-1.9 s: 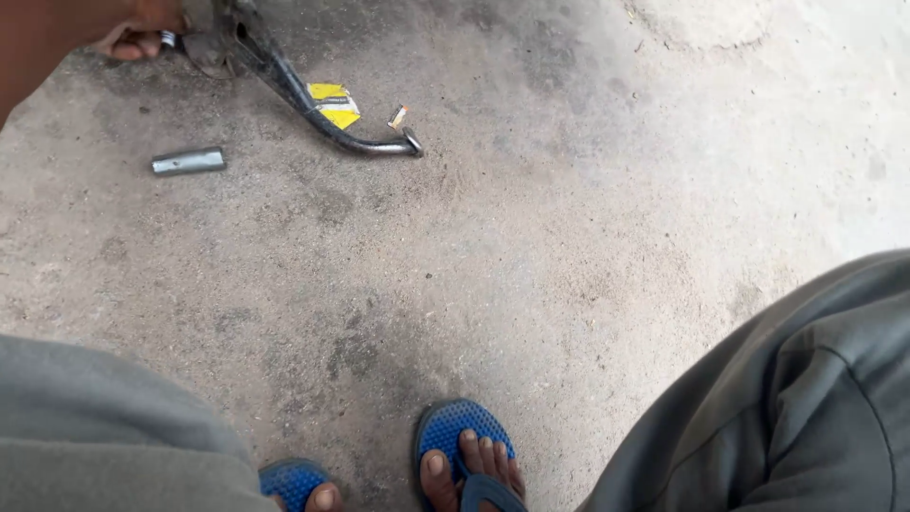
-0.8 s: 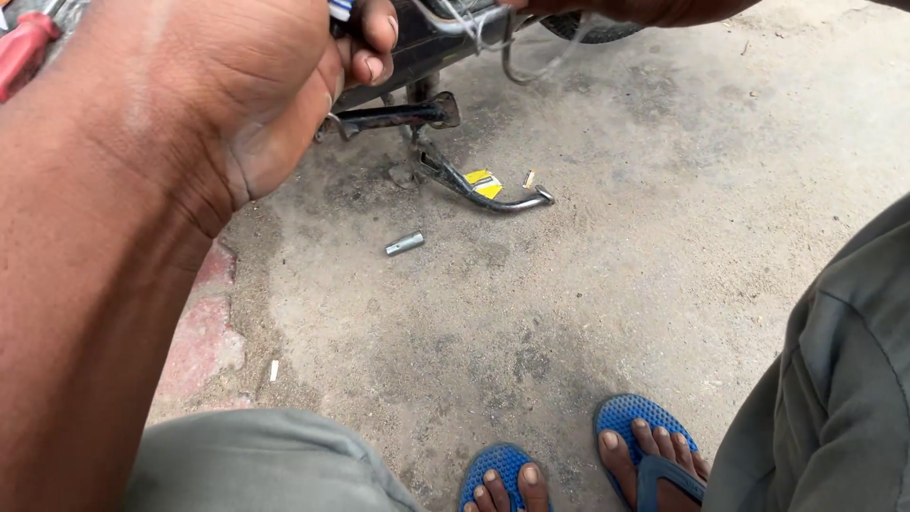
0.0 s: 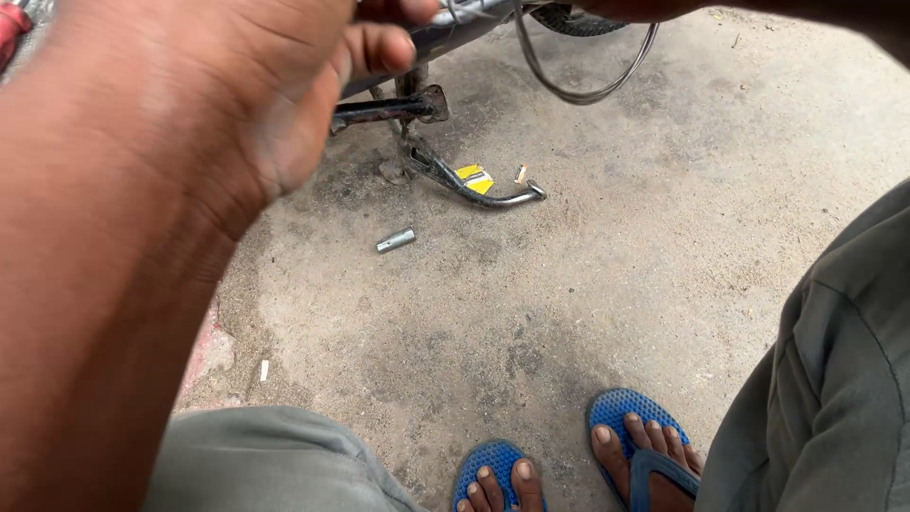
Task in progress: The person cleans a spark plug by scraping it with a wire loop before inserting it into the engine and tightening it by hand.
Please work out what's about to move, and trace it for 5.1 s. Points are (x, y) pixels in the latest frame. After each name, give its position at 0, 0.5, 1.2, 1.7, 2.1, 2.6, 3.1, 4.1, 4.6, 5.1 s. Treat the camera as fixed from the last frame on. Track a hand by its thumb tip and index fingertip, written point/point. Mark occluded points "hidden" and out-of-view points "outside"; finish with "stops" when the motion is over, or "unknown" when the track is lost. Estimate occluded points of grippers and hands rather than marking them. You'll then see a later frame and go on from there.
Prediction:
coiled steel wire loop: (583, 50) (575, 49) (565, 28) (554, 35) (566, 47) (558, 44) (561, 32) (546, 46) (539, 27) (516, 24)
left hand: outside outside/(401, 14) outside outside/(385, 9) outside outside/(377, 14) outside/(389, 21) outside/(395, 18) outside/(344, 17) (336, 12)/(327, 31)
right hand: (597, 482)/(589, 430) (590, 483)/(585, 426) (593, 480)/(584, 428) (593, 478)/(584, 431) (591, 478)/(583, 425) (589, 470)/(583, 426) (590, 472)/(582, 428) (589, 471)/(587, 425) (587, 465)/(583, 425) (582, 475)/(571, 425)

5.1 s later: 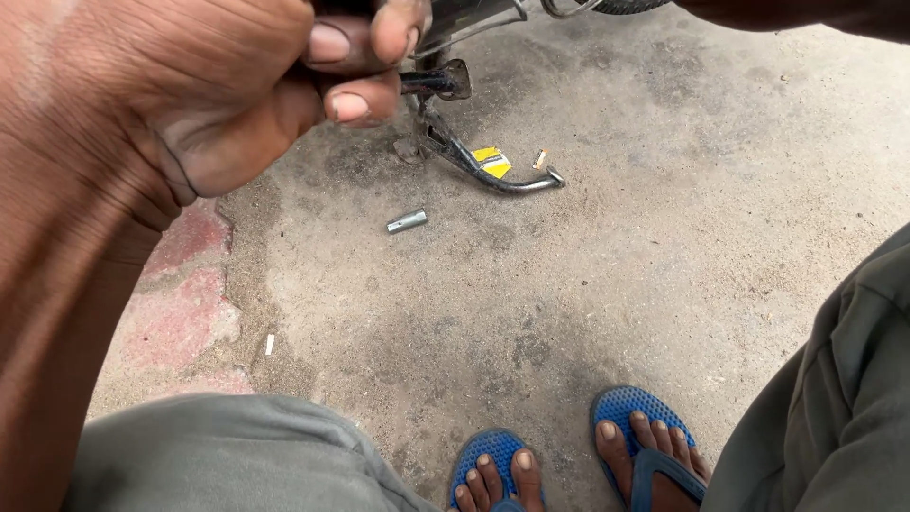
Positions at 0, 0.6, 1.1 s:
coiled steel wire loop: (562, 9) (573, 77) (586, 45)
left hand: outside/(371, 19) outside/(381, 13) (426, 1)/(393, 54)

